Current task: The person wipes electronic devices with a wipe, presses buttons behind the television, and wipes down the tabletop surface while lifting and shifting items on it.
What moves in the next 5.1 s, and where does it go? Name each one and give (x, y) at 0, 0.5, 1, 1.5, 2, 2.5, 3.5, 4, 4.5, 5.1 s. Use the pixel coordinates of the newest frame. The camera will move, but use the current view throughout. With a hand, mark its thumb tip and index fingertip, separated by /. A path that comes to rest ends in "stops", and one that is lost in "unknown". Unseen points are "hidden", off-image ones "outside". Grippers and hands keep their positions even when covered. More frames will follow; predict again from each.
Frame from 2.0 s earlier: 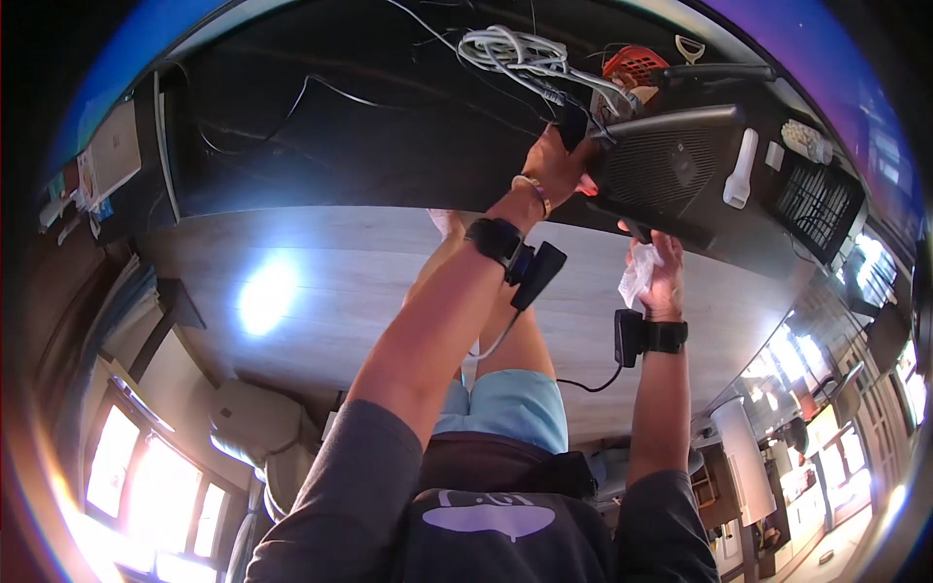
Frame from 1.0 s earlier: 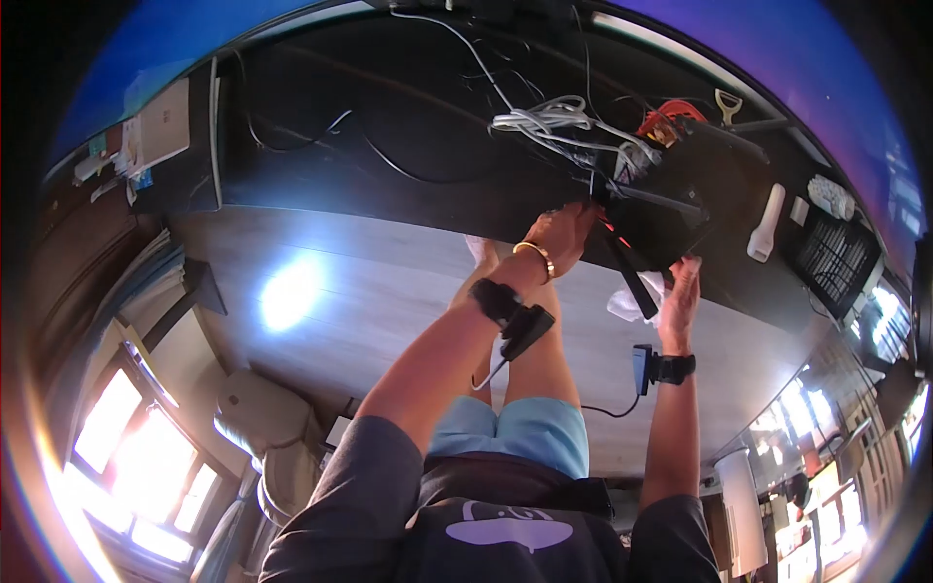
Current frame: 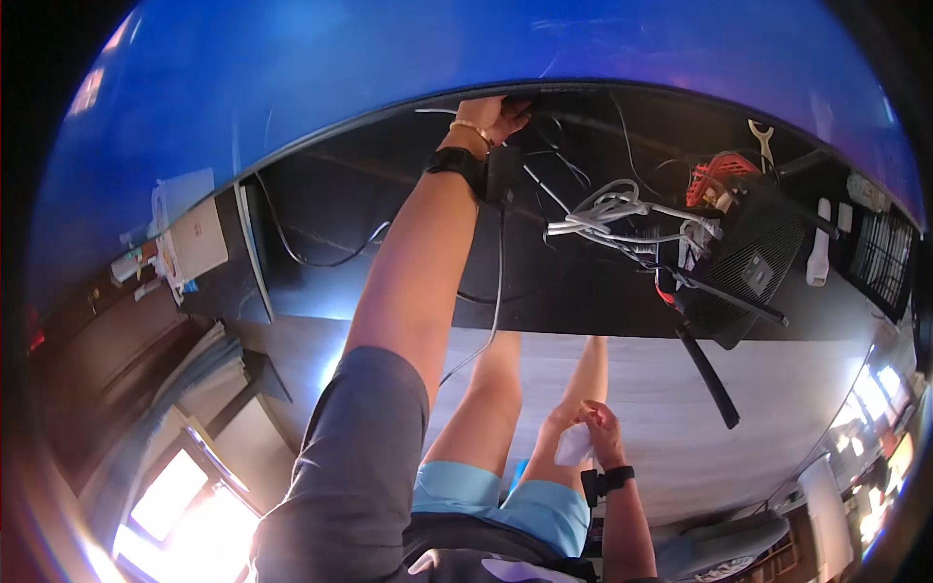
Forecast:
white wipe: (574, 443) (541, 458) (545, 465) (537, 462) (535, 461) (537, 460) (544, 462) (562, 469) (583, 474) (594, 475)
left hand: (510, 79)/(514, 79) (506, 74)/(514, 78) (507, 92)/(497, 93) (515, 86)/(509, 94) (511, 73)/(516, 93) (519, 79)/(522, 84) (509, 88)/(506, 94) (430, 176)/(424, 152) (612, 434)/(616, 421) (602, 430)/(603, 421)
right hand: (582, 408)/(585, 398) (550, 424)/(552, 420) (550, 434)/(550, 430) (544, 432)/(544, 429) (541, 432)/(541, 429) (542, 432)/(543, 428) (552, 435)/(551, 433) (576, 443)/(568, 441) (603, 452)/(592, 451) (616, 456)/(604, 457)

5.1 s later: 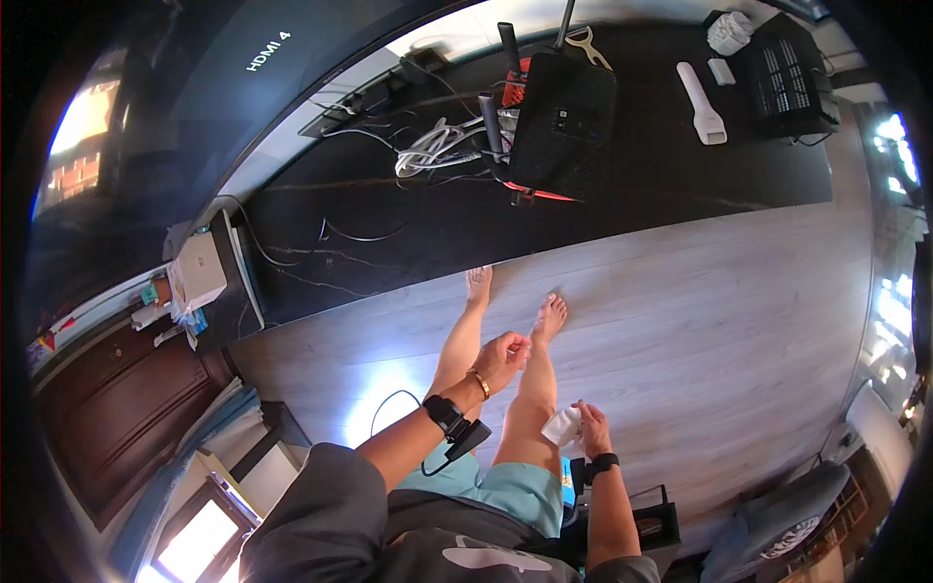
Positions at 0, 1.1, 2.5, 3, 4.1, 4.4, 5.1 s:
white wipe: (563, 426) (567, 424) (560, 520) (650, 544) (736, 527) (776, 503) (799, 489)
left hand: (525, 348)/(527, 341) (483, 395)/(474, 396) (320, 427)/(319, 428) (462, 471)/(461, 464) (761, 437)/(756, 427) (681, 404)/(673, 405) (701, 467)/(692, 467)
right hand: (581, 399)/(571, 405) (591, 404)/(579, 410) (564, 527)/(570, 517) (648, 550)/(654, 542) (742, 535)/(741, 526) (777, 511)/(777, 502) (800, 499)/(797, 495)

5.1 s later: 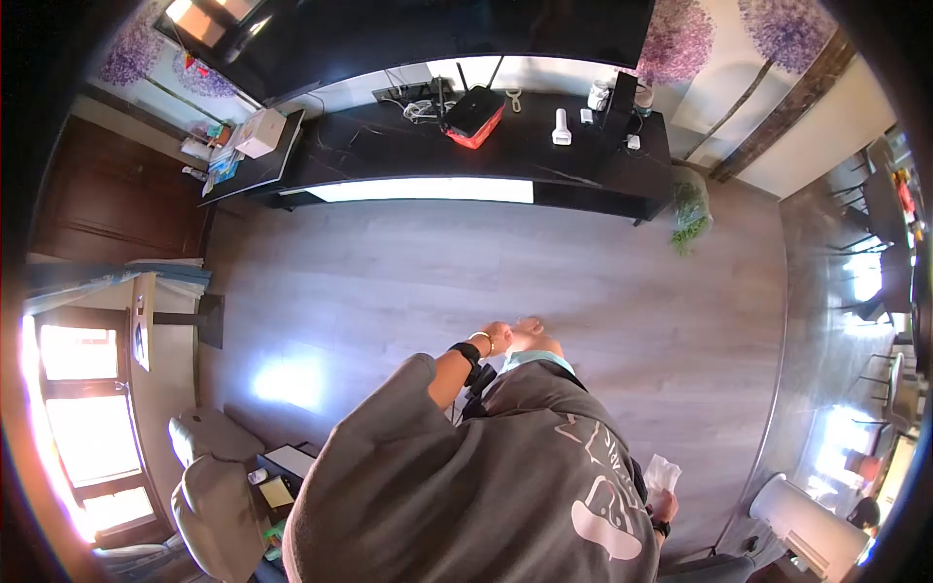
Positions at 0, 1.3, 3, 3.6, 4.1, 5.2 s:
white wipe: (660, 475) (651, 491) (713, 268) (656, 163) (659, 121) (655, 136)
left hand: (511, 334)/(505, 338) (496, 345)/(489, 345) (562, 189)/(554, 185) (639, 163)/(637, 154) (641, 154)/(636, 135) (625, 139)/(609, 140)
right hand: (662, 486)/(660, 486) (644, 500)/(638, 501) (718, 264)/(716, 263) (646, 173)/(651, 161) (653, 134)/(654, 120) (637, 142)/(646, 131)

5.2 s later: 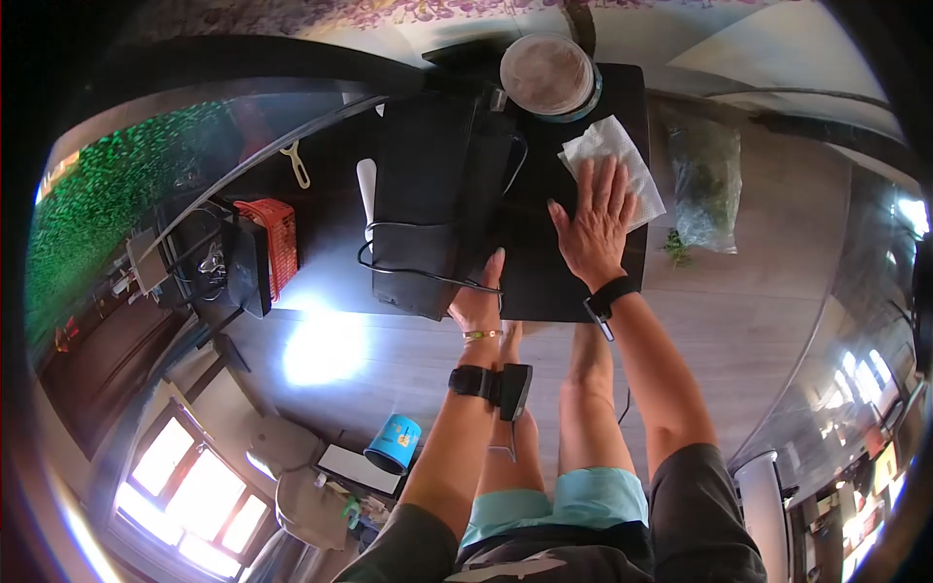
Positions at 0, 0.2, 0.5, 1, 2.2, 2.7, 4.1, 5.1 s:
white wipe: (612, 171) (548, 196) (598, 195) (531, 149) (609, 269) (610, 262) (511, 289) (511, 289)
black box-shaped device with vents and cord: (437, 204) (431, 203) (426, 202) (374, 246) (443, 188) (451, 177) (425, 233) (425, 233)
left hand: (504, 246)/(467, 250) (488, 233)/(468, 227) (466, 242)/(450, 233) (383, 290)/(388, 269) (487, 230)/(458, 209) (485, 253)/(470, 252) (385, 549)/(390, 547) (319, 556)/(314, 550)
right hand: (555, 203)/(585, 158) (505, 248)/(507, 205) (543, 223)/(565, 184) (484, 191)/(494, 148) (557, 308)/(579, 274) (562, 303)/(576, 265) (497, 536)/(509, 522) (398, 520)/(405, 509)

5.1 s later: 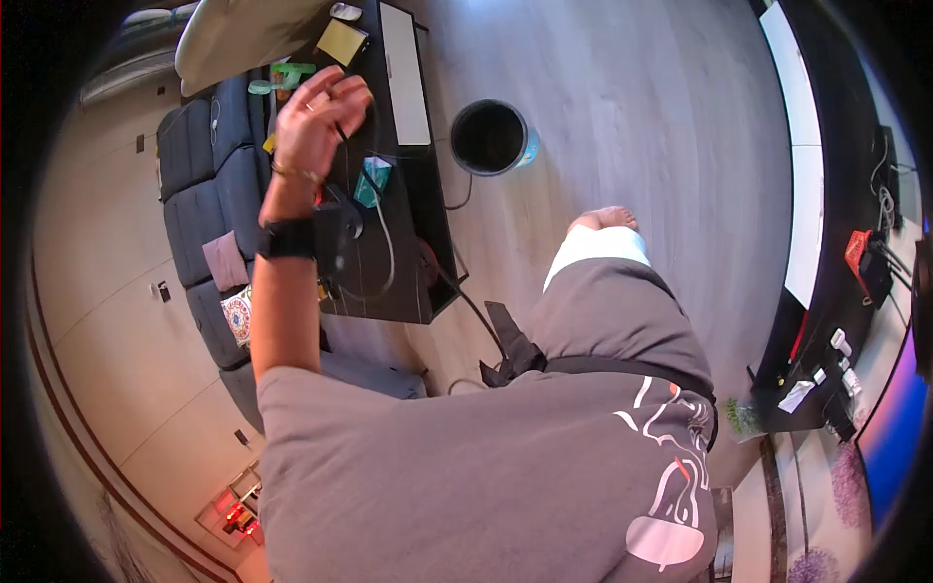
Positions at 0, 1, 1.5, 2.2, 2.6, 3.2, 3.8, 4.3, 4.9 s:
white wipe: (796, 395) (796, 395) (796, 395) (796, 395) (799, 396) (820, 324) (698, 402) (728, 325) (776, 211)
left hand: (343, 96)/(344, 68) (569, 160)/(575, 158) (736, 128)/(746, 107) (795, 302)/(795, 286) (821, 334)/(836, 324) (787, 287)/(793, 280) (723, 192)/(719, 189) (403, 122)/(397, 121) (460, 117)/(455, 125)
right hand: (677, 352)/(678, 345) (579, 460)/(572, 457) (608, 438)/(603, 438) (759, 391)/(765, 391) (797, 395)/(805, 397) (815, 332)/(825, 332) (711, 413)/(713, 408) (750, 329)/(748, 327) (788, 216)/(787, 215)

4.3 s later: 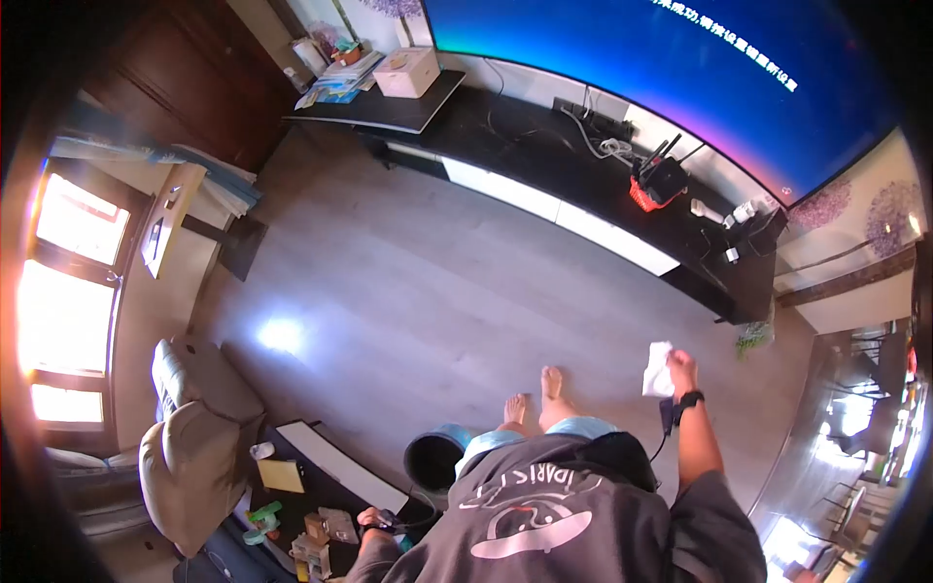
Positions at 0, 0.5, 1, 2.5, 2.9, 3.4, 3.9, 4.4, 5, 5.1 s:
white wipe: (659, 369) (592, 298) (523, 254) (352, 118) (349, 106) (359, 108) (325, 110) (297, 110) (309, 81) (310, 80)
small printed paper packet: (305, 101) (305, 101) (305, 101) (305, 101) (305, 101) (309, 101) (287, 96) (287, 90) (280, 90) (273, 104)
clear spray bottle with white trigger: (294, 80) (294, 80) (294, 80) (294, 80) (294, 80) (294, 80) (294, 80) (296, 80) (282, 83) (274, 97)
left hand: (384, 504)/(379, 507) (413, 475)/(415, 482) (349, 419)/(349, 420) (223, 242)/(228, 244) (254, 148)/(256, 149) (307, 105)/(297, 102) (284, 102)/(286, 99) (294, 90)/(304, 76) (284, 91)/(288, 84) (275, 105)/(279, 100)
right hand: (667, 353)/(665, 353) (598, 294)/(597, 293) (519, 239)/(522, 240) (346, 117)/(350, 116) (343, 104)/(348, 102) (350, 110)/(354, 103) (318, 108)/(324, 108) (293, 111)/(295, 106) (305, 83)/(305, 78) (307, 81)/(307, 77)

